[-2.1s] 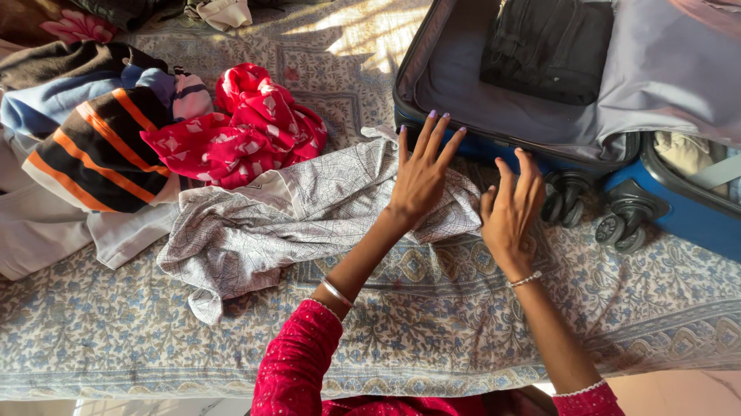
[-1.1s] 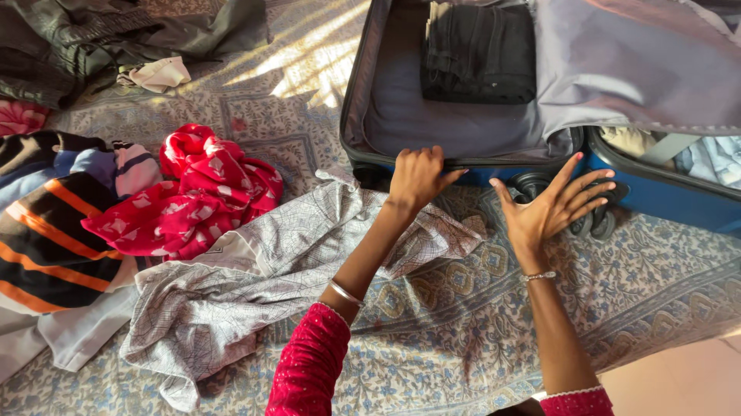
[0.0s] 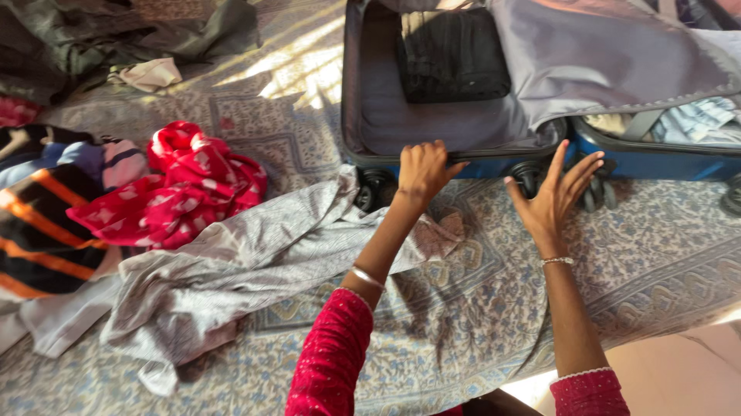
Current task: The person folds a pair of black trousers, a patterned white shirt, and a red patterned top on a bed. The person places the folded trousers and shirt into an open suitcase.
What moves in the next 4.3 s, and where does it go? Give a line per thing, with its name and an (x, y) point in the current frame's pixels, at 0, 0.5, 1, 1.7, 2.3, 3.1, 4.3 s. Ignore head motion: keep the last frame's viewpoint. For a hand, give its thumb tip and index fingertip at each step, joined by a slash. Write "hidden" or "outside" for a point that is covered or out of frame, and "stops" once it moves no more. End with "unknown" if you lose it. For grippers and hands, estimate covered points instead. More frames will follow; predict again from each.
blue open suitcase: (538, 81) (437, 131) stops
white patterned shirt: (261, 260) (261, 260) (270, 285) (229, 249) (246, 248) (281, 251) (254, 258)
left hand: (467, 165)/(436, 156) (295, 254)/(263, 215) (298, 258)/(266, 210) (139, 191)/(105, 183) (162, 246)/(171, 252) (180, 247)/(190, 244) (237, 307)/(219, 292)
right hand: (505, 177)/(571, 140) (339, 227)/(335, 205) (331, 207)/(343, 214) (367, 208)/(376, 193) (419, 218)/(420, 209) (434, 208)/(436, 209) (283, 266)/(280, 218)

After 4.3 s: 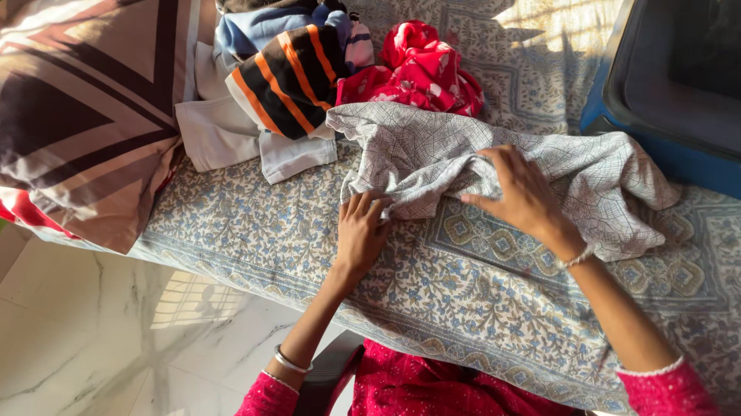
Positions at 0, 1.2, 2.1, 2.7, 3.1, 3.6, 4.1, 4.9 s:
white patterned shirt: (480, 173) (457, 172) (476, 185) (463, 187) (469, 191) (477, 200) (464, 212) (482, 214)
left hand: (396, 217)/(387, 198) (439, 202)/(437, 187) (393, 168)/(404, 166) (389, 185)/(394, 172) (316, 191)/(334, 171) (315, 208)/(323, 196) (302, 249)/(302, 235) (329, 235)/(311, 225)
right hand: (462, 197)/(481, 152) (547, 220)/(545, 213) (664, 215)/(653, 209) (571, 230)/(561, 227) (637, 248)/(623, 246) (636, 245)/(624, 239) (577, 272)/(593, 255) (412, 218)/(412, 210)

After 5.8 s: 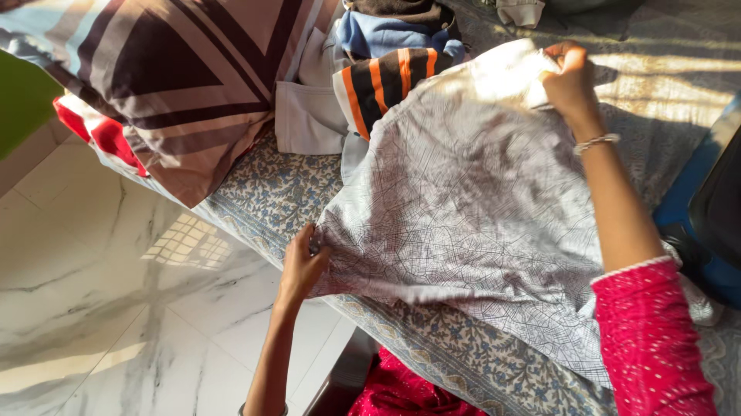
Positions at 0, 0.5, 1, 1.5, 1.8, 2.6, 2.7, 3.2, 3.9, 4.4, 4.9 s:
white patterned shirt: (486, 214) (485, 220) (475, 210) (497, 216) (487, 224) (492, 208) (505, 204) (511, 197) (513, 199) (523, 195) (503, 196)
left hand: (322, 251)/(322, 245) (339, 236)/(343, 239) (308, 230)/(317, 219) (340, 289)/(310, 244) (309, 247)/(310, 224) (383, 174)/(358, 147) (434, 209)/(429, 176) (615, 370)/(642, 317) (607, 366)/(639, 315) (599, 369)/(636, 314) (605, 370)/(641, 310)
right hand: (540, 72)/(542, 55) (440, 110)/(450, 77) (417, 72)/(429, 45) (414, 293)/(415, 259) (442, 292)/(436, 278) (626, 349)/(632, 327) (642, 357)/(651, 337) (695, 345)/(684, 339) (662, 347)/(669, 342) (678, 359)/(650, 349) (615, 333)/(619, 323)

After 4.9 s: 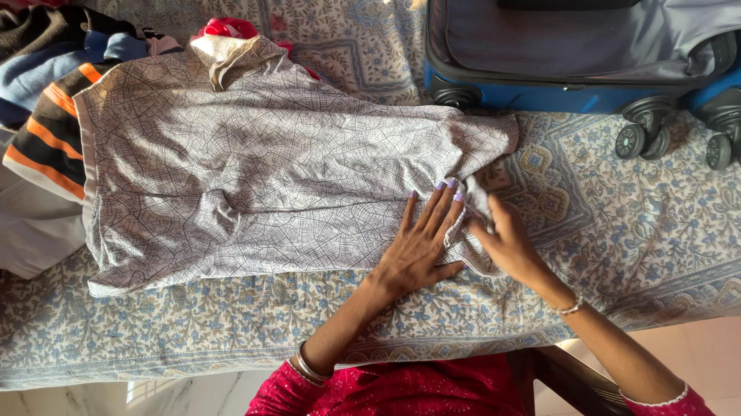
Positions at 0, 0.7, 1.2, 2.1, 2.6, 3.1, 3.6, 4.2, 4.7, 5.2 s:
white patterned shirt: (295, 173) (295, 167) (302, 170) (305, 180) (308, 169) (308, 159) (305, 162) (323, 162) (325, 171) (309, 163)
left hand: (470, 267)/(460, 198) (469, 270)/(472, 211) (471, 280)/(472, 213) (374, 115)/(365, 104) (374, 80)/(372, 32) (369, 230)/(376, 208) (360, 231)/(363, 198) (312, 199)/(308, 190) (290, 261)/(273, 227) (132, 283)/(97, 265)
right hand: (467, 223)/(470, 210) (522, 205)/(521, 181) (517, 175)/(523, 154) (505, 143)/(494, 135) (537, 54)/(525, 43) (508, 244)/(508, 240) (512, 228)/(525, 193) (508, 242)/(500, 205) (377, 259)/(374, 221) (163, 206)/(155, 180)

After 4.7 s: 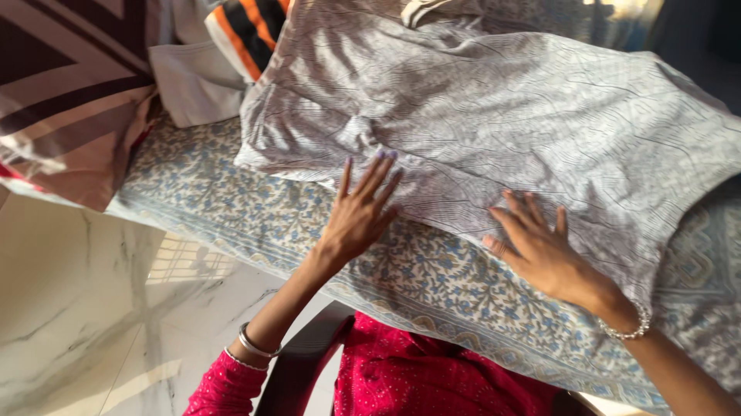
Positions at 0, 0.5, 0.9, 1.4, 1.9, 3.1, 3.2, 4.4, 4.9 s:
white patterned shirt: (475, 139) (464, 125) (441, 119) (440, 117) (465, 128) (452, 153) (454, 153) (434, 150) (442, 152)
left hand: (401, 208)/(401, 171) (264, 170)/(247, 142) (272, 168)/(248, 149) (247, 152)/(239, 137) (352, 153)/(341, 123) (484, 71)/(492, 63) (479, 74)/(495, 55) (432, 153)/(426, 130) (504, 153)/(519, 121)
right hand: (488, 240)/(494, 205) (316, 114)/(318, 89) (311, 77)/(322, 81) (318, 87)/(330, 73) (365, 185)/(359, 140) (695, 102)/(694, 92) (715, 93)/(728, 82) (623, 234)/(634, 220) (693, 175)/(691, 169)

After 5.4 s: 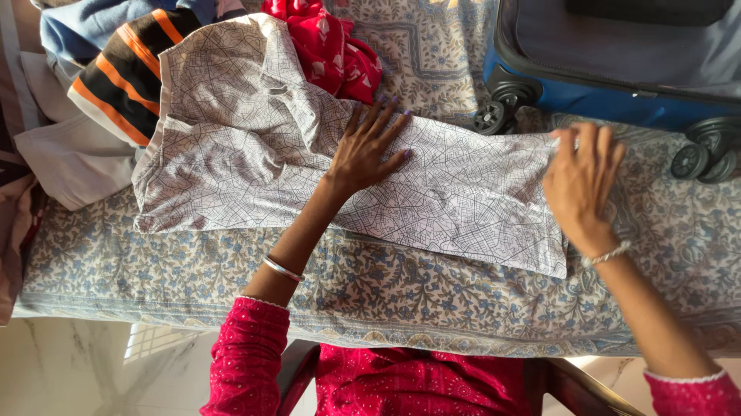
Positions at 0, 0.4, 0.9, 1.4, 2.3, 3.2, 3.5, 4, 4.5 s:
white patterned shirt: (342, 168) (341, 170) (349, 179) (347, 179) (343, 173) (332, 165) (325, 164) (344, 166) (334, 168)
left hand: (410, 152)/(406, 111) (409, 157)/(400, 114) (299, 129)/(287, 107) (221, 148)/(236, 122) (230, 157)/(216, 151) (210, 177)/(197, 160) (193, 179)/(175, 166) (284, 126)/(267, 100) (495, 200)/(485, 154)
right hand: (555, 155)/(558, 143) (496, 227)/(501, 179) (354, 123)/(356, 103) (278, 53)/(285, 47) (244, 56)/(216, 52) (207, 41)/(199, 36) (192, 39)/(179, 24) (472, 164)/(479, 157) (524, 193)/(585, 175)

